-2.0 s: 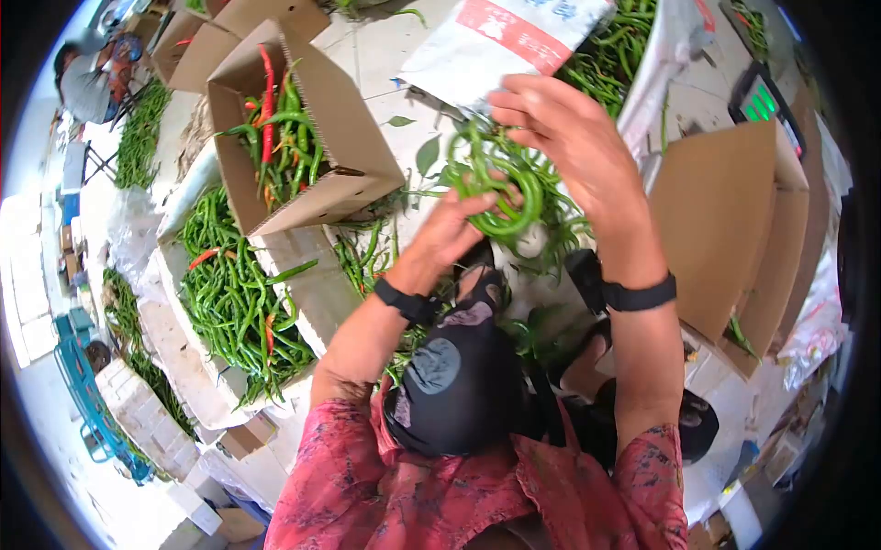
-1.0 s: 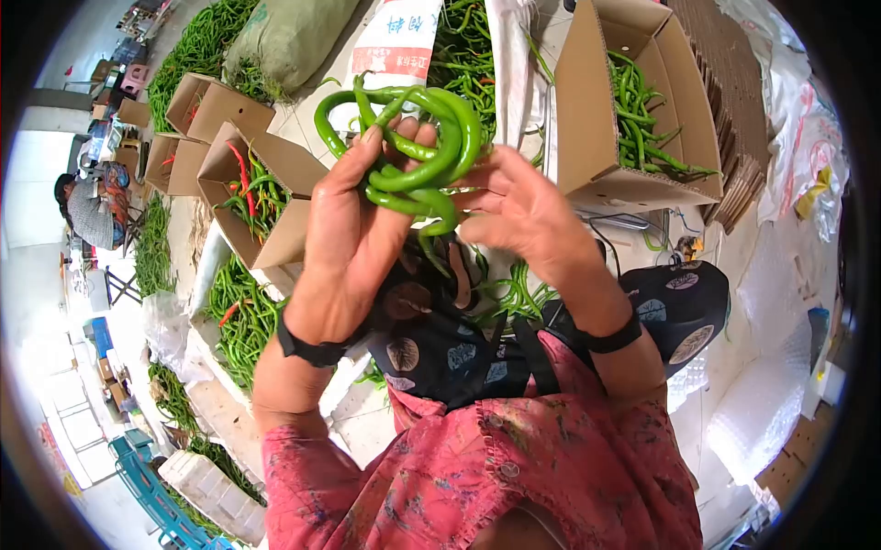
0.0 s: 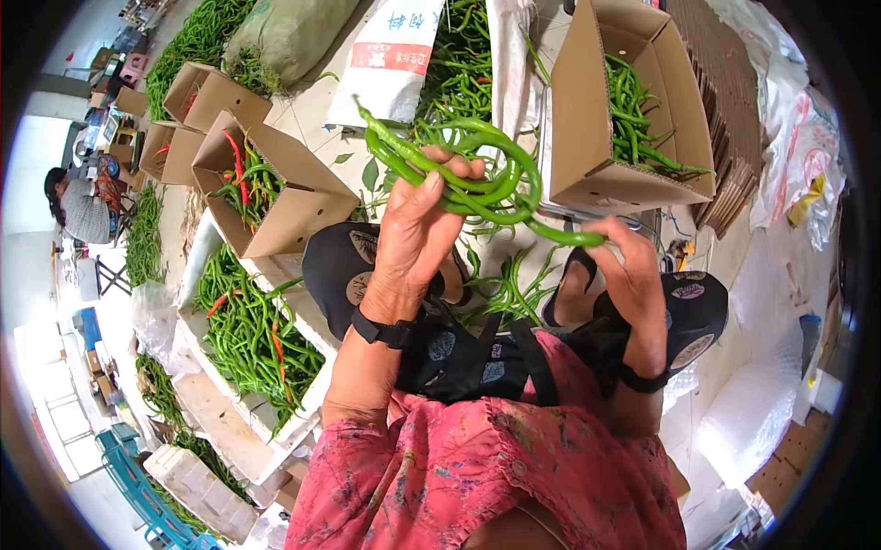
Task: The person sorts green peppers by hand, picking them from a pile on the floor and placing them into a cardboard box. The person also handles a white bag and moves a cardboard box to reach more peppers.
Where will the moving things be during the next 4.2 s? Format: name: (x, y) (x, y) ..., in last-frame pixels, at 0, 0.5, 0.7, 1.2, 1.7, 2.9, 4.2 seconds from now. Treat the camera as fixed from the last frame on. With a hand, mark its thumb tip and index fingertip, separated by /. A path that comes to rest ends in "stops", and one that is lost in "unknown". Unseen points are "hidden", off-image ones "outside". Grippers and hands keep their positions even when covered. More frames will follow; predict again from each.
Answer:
bunch of curled green peppers: (461, 176) (433, 182) (457, 193) (482, 201) (503, 203) (523, 179) hidden
left hand: (433, 176)/(443, 152) (396, 195)/(415, 171) (438, 222)/(455, 197) (459, 219)/(475, 184) (499, 215)/(505, 168) (537, 206)/(535, 164) (303, 167)/(300, 149)
right hand: (594, 245)/(592, 230) (569, 219)/(556, 211) (540, 216)/(522, 190) (526, 241)/(513, 208) (579, 205)/(554, 190) (566, 236)/(554, 220) (638, 113)/(644, 96)

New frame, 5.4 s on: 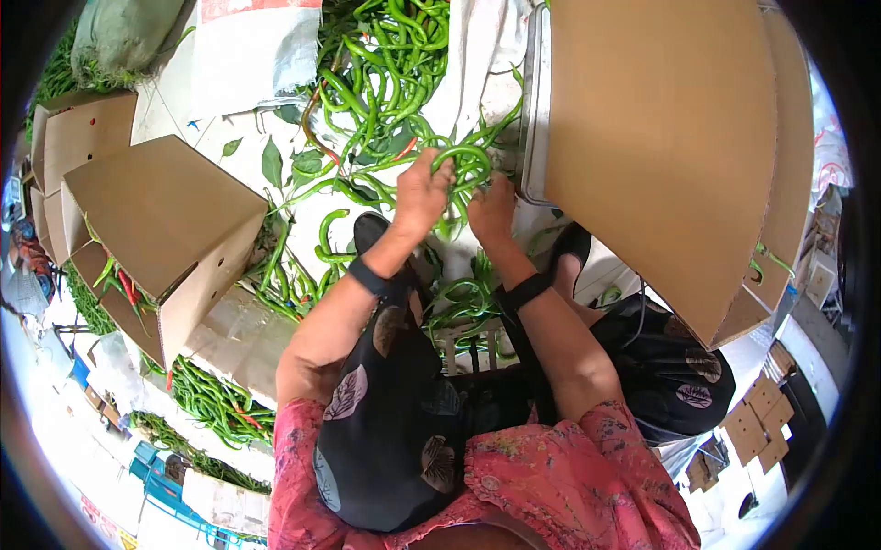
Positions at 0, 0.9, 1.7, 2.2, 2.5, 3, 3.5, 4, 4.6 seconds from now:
bunch of long green peppers: (461, 168) (296, 235) (155, 395) outside outside outside outside (390, 525) (465, 476)
left hand: (450, 169)/(447, 157) (302, 224)/(298, 218) (163, 386)/(163, 358) outside/(156, 523) (206, 543)/(205, 522) outside outside (381, 514)/(412, 514) (479, 474)/(511, 433)
right hand: (476, 193)/(490, 173) (472, 218)/(466, 212) (464, 239)/(456, 226) (446, 503)/(411, 447) (469, 496)/(444, 454) outside (516, 534)/(484, 518) (564, 504)/(539, 491) (510, 486)/(500, 468)

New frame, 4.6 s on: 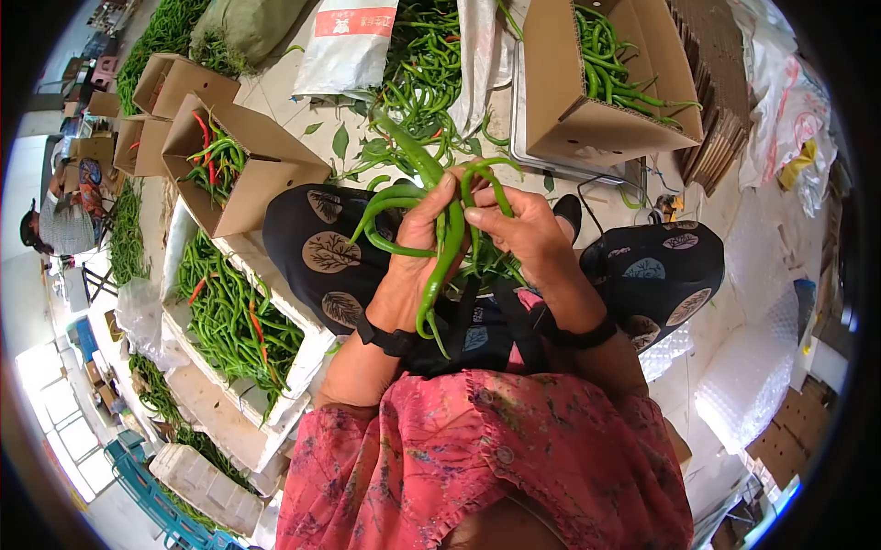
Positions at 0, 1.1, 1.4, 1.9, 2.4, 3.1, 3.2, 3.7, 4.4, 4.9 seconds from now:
bunch of long green peppers: (440, 220) (470, 247) (498, 232) (506, 225) (508, 218) (524, 199) (528, 197) (625, 122) (656, 51) (609, 68)
left hand: (446, 175)/(471, 164) (484, 229)/(481, 186) (440, 205)/(461, 186) (457, 191)/(463, 182) (421, 166)/(431, 151) (498, 223)/(496, 194) (502, 227)/(506, 195) (384, 202)/(388, 178) (286, 132)/(295, 119) (351, 161)/(355, 158)
right hand: (476, 214)/(468, 206) (474, 198)/(466, 205) (544, 168)/(533, 174) (521, 221)/(511, 214) (494, 234)/(487, 212) (543, 177)/(502, 161) (555, 165)/(506, 157) (670, 92)/(613, 65) outside/(648, 4) outside/(640, 7)

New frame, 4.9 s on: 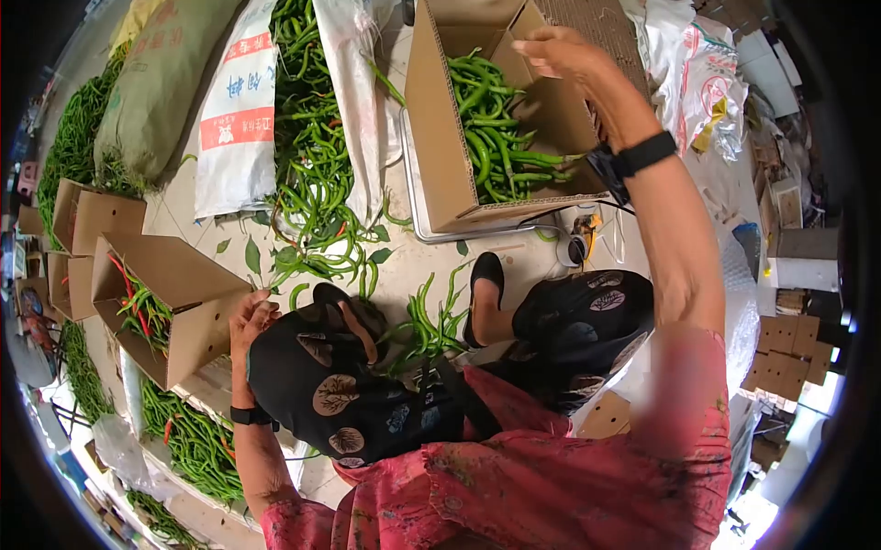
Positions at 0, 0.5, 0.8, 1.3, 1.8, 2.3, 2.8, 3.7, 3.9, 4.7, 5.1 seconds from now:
handful of slender green peppers: hidden hidden hidden (352, 265) (316, 269) (328, 274) (337, 270) (391, 253) (379, 231) (369, 164) (368, 157)
large bunch of green peppers: hidden hidden hidden hidden hidden hidden hidden (308, 187) (307, 188) (313, 169) (308, 164)
left hand: (266, 305)/(269, 297) (305, 301)/(307, 295) (322, 267)/(324, 254) (342, 290)/(342, 280) (285, 293)/(282, 274) (296, 293)/(296, 285) (332, 288)/(335, 284) (308, 201)/(288, 184) (304, 201)/(288, 193) (322, 165)/(320, 161) (297, 153)/(296, 155)
right hand: (512, 45)/(525, 55) (457, 312)/(449, 289) (381, 304)/(379, 293) (391, 238)/(395, 217) (391, 269)/(395, 261) (351, 282)/(358, 276) (347, 293)/(349, 286) (370, 267)/(374, 270) (356, 236)/(358, 238) (345, 169)/(345, 168) (344, 155)/(344, 159)

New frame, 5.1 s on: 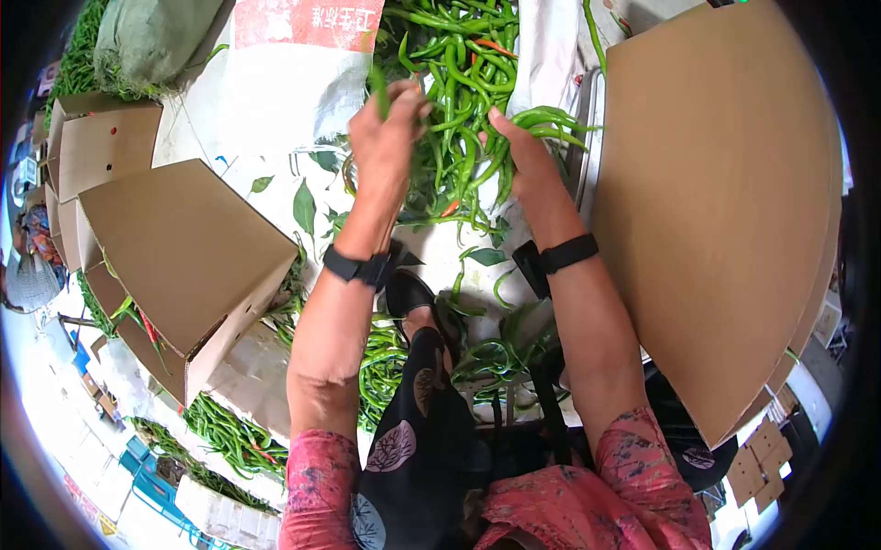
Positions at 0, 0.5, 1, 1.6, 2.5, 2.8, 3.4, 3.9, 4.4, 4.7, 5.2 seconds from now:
handful of slender green peppers: (534, 131) (540, 157) (494, 169) (516, 211) (604, 276) (620, 325) (594, 326) (571, 411) (618, 369) (600, 483) outside
large bunch of green peppers: (434, 117) (445, 107) (431, 153) (384, 209) (379, 319) (391, 336) (363, 365) (384, 343) (286, 359) (343, 533) outside
left hand: (419, 94)/(412, 89) (455, 117)/(452, 95) (440, 171)/(428, 153) (388, 240)/(378, 212) (377, 324)/(356, 266) (400, 356)/(366, 278) (381, 378)/(342, 294) (406, 365)/(379, 287) (290, 365)/(270, 309) outside/(292, 476) outside
right hand: (494, 113)/(490, 115) (474, 153)/(486, 127) (465, 174)/(452, 164) (492, 209)/(483, 194) (540, 304)/(545, 223) (551, 344)/(557, 294) (544, 328)/(542, 302) (482, 426)/(501, 388) (564, 383)/(575, 346) (573, 502)/(562, 462) outside

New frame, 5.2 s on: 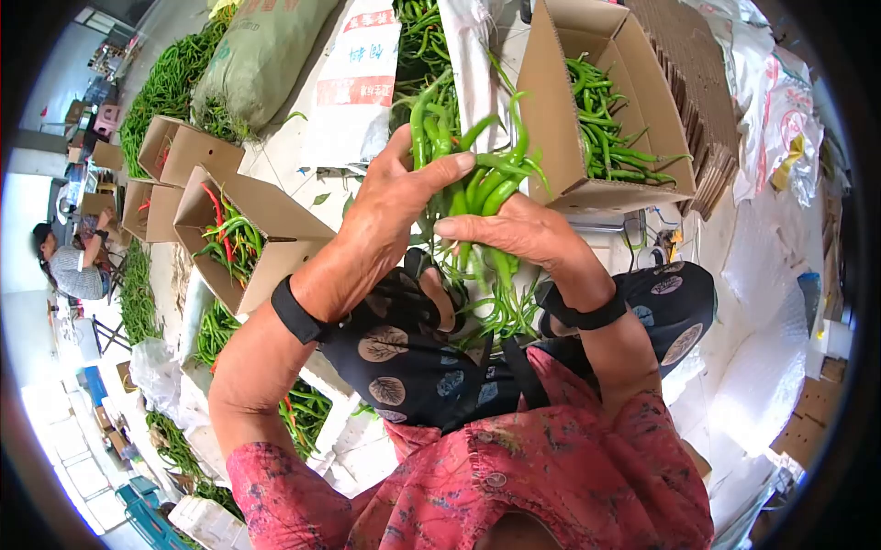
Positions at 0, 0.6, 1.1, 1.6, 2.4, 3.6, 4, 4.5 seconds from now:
large bunch of green peppers: (443, 158) (499, 230) (462, 246) (463, 233) (424, 238) (433, 233) (436, 234) (444, 237)
single green pepper: hidden (546, 247) (578, 184) (603, 156) hidden hidden hidden hidden
pair of long green peppers: hidden hidden (516, 280) (520, 284) (508, 291) (604, 143) (648, 101) hidden
left hand: (471, 158)/(454, 131) (522, 248)/(494, 182) (454, 227)/(446, 177) (457, 225)/(448, 176) (415, 232)/(408, 166) (424, 227)/(418, 180) (422, 234)/(421, 182) (445, 242)/(449, 193)
right hand: (442, 218)/(434, 191) (500, 309)/(508, 306) (542, 235)/(550, 203) (581, 181)/(575, 180) (568, 247)/(576, 247) (607, 171)/(569, 159) (663, 109)/(628, 93) (525, 185)/(516, 175)

